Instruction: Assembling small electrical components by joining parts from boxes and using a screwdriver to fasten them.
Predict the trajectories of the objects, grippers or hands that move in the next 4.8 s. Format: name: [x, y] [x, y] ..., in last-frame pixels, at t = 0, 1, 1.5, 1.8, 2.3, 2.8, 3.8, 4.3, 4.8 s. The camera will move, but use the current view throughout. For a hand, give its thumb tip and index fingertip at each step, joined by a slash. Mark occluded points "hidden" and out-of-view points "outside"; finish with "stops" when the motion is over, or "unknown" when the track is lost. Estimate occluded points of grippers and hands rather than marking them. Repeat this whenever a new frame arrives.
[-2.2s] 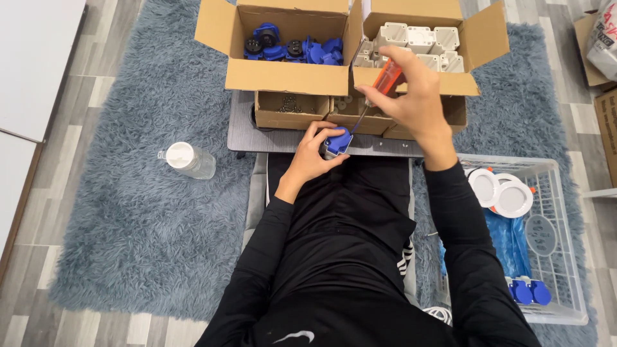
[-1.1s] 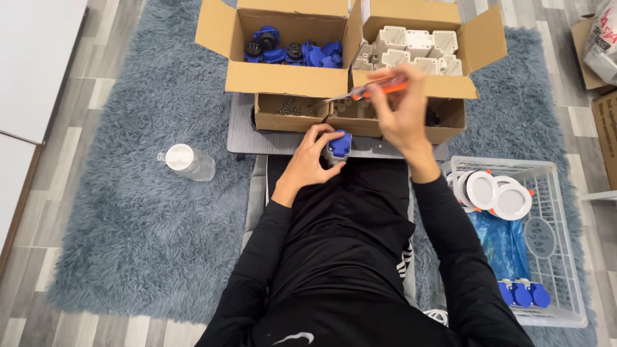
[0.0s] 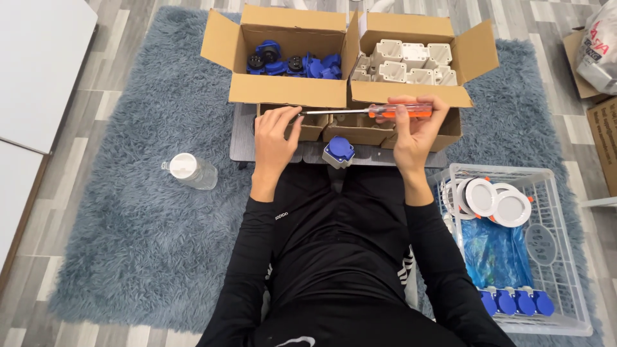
orange-handled screwdriver: [371, 112] [380, 114] [409, 115] [400, 110] [381, 108] [373, 108] [372, 110] [372, 112] [368, 119]
small metal screw: [301, 114] [307, 120] [352, 153] [355, 144] [351, 144] hidden hidden hidden hidden
left hand: [301, 118]/[302, 108] [304, 123]/[308, 117] [335, 159]/[334, 136] [346, 167]/[342, 138] [347, 166]/[340, 143] stops
right hand: [400, 105]/[420, 98] [414, 109]/[432, 98] [425, 101]/[464, 68] [412, 95]/[441, 62] [384, 100]/[402, 64] [370, 98]/[386, 62] [361, 97]/[377, 63] [369, 104]/[374, 67] [389, 122]/[366, 72]

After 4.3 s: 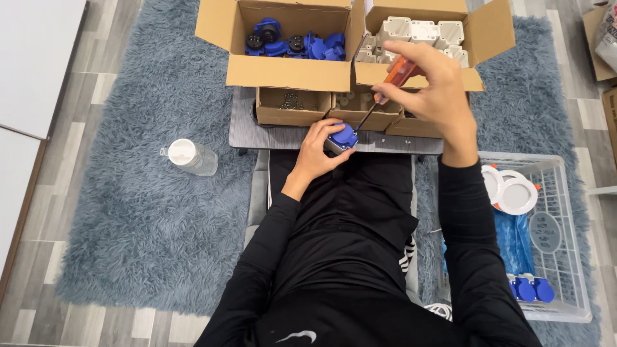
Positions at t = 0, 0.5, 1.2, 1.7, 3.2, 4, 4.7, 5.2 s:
orange-handled screwdriver: [381, 94] [377, 103] [382, 101] [380, 99] outside outside outside [413, 31]
left hand: [351, 150]/[343, 127] [351, 151]/[342, 128] [351, 152]/[343, 129] [352, 153]/[343, 130] [342, 141]/[336, 118] [354, 146]/[344, 124] [353, 144]/[344, 121] [348, 153]/[340, 130]
right hand: [379, 86]/[385, 45] [399, 106]/[377, 51] [366, 83]/[384, 47] [377, 93]/[379, 41] [363, 91]/[370, 47] [372, 65]/[375, 29] [370, 69]/[373, 31] [379, 98]/[369, 59]

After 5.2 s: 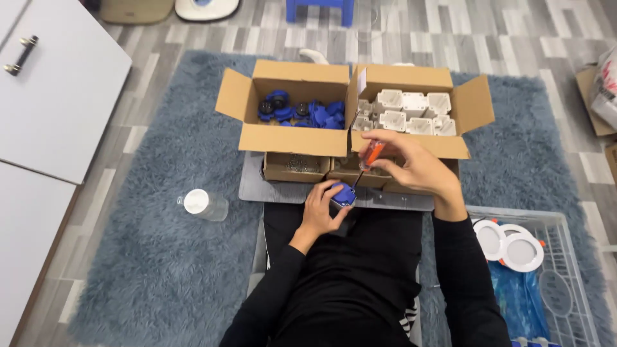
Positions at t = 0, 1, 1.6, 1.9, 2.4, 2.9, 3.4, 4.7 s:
blue and white socket unit: [342, 197] [342, 200] [342, 201] [343, 208] [357, 225] [364, 230] [359, 231] [357, 233]
orange-handled screwdriver: [366, 164] [365, 220] [340, 280] [336, 267] stops
left hand: [351, 207]/[343, 185] [352, 208]/[342, 189] [351, 211]/[343, 189] [350, 217]/[340, 192] [362, 246]/[354, 210] [360, 251]/[358, 210] [354, 237]/[356, 215] [357, 246]/[356, 211]
right hand: [373, 165]/[363, 135] [365, 166]/[394, 142] [341, 255]/[336, 243] [354, 260]/[337, 244] [386, 224]/[370, 209] [373, 238]/[376, 216] [364, 248]/[371, 227] [365, 249]/[373, 218]

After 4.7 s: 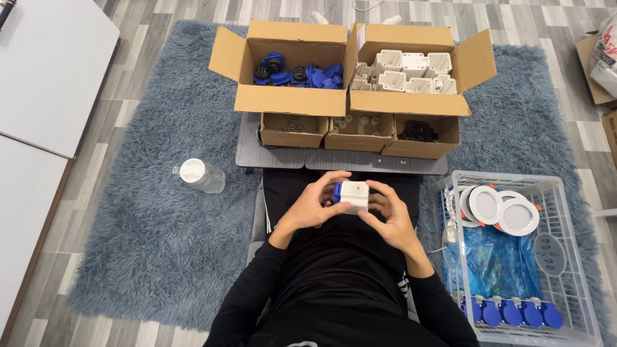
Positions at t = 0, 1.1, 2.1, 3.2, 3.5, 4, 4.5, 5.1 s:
left hand: [351, 210]/[350, 175] [351, 208]/[351, 179] [349, 208]/[349, 176] [351, 222]/[352, 179] [345, 199]/[349, 179] [352, 219]/[351, 193] [351, 217]/[351, 184] [350, 216]/[348, 175]
right hand: [360, 214]/[367, 181] [360, 208]/[366, 178] [357, 215]/[368, 175] [364, 206]/[366, 179] [353, 218]/[358, 192] [364, 206]/[361, 182] [356, 216]/[367, 180] [358, 214]/[366, 181]

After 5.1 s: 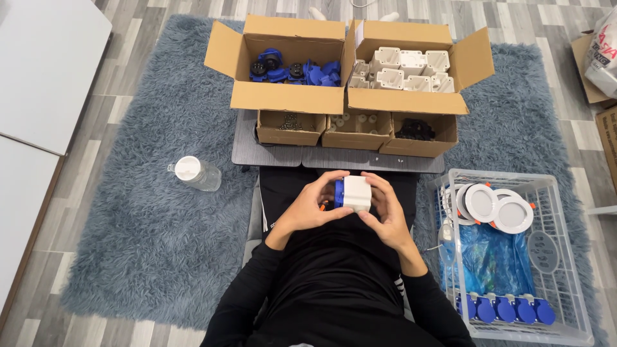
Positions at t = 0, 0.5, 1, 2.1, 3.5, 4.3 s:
left hand: [349, 214]/[347, 173] [349, 216]/[348, 174] [345, 210]/[343, 174] [346, 207]/[344, 174] [346, 224]/[346, 188] [342, 207]/[341, 174]
right hand: [357, 211]/[365, 179] [356, 207]/[362, 177] [355, 209]/[366, 174] [363, 194]/[360, 168] [349, 211]/[357, 178] [350, 215]/[362, 181]

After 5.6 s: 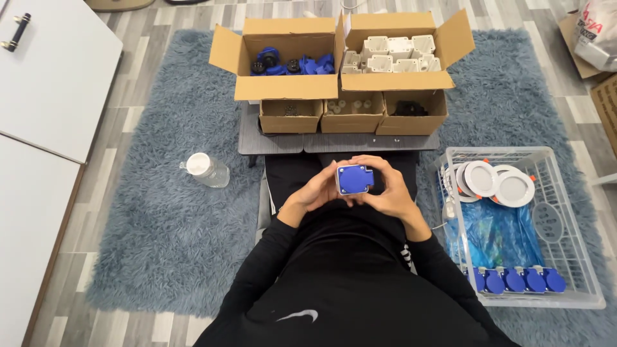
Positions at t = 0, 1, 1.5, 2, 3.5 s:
blue and white socket unit: [354, 179] [351, 171] [353, 170] [353, 172] [368, 176]
left hand: [333, 160]/[359, 164] [340, 170]/[348, 149] [349, 190]/[346, 153] [343, 173]/[348, 155] [349, 167]/[352, 155]
right hand: [349, 194]/[358, 163] [353, 187]/[358, 155] [365, 174]/[365, 149] [352, 186]/[356, 161] [367, 182]/[376, 155]

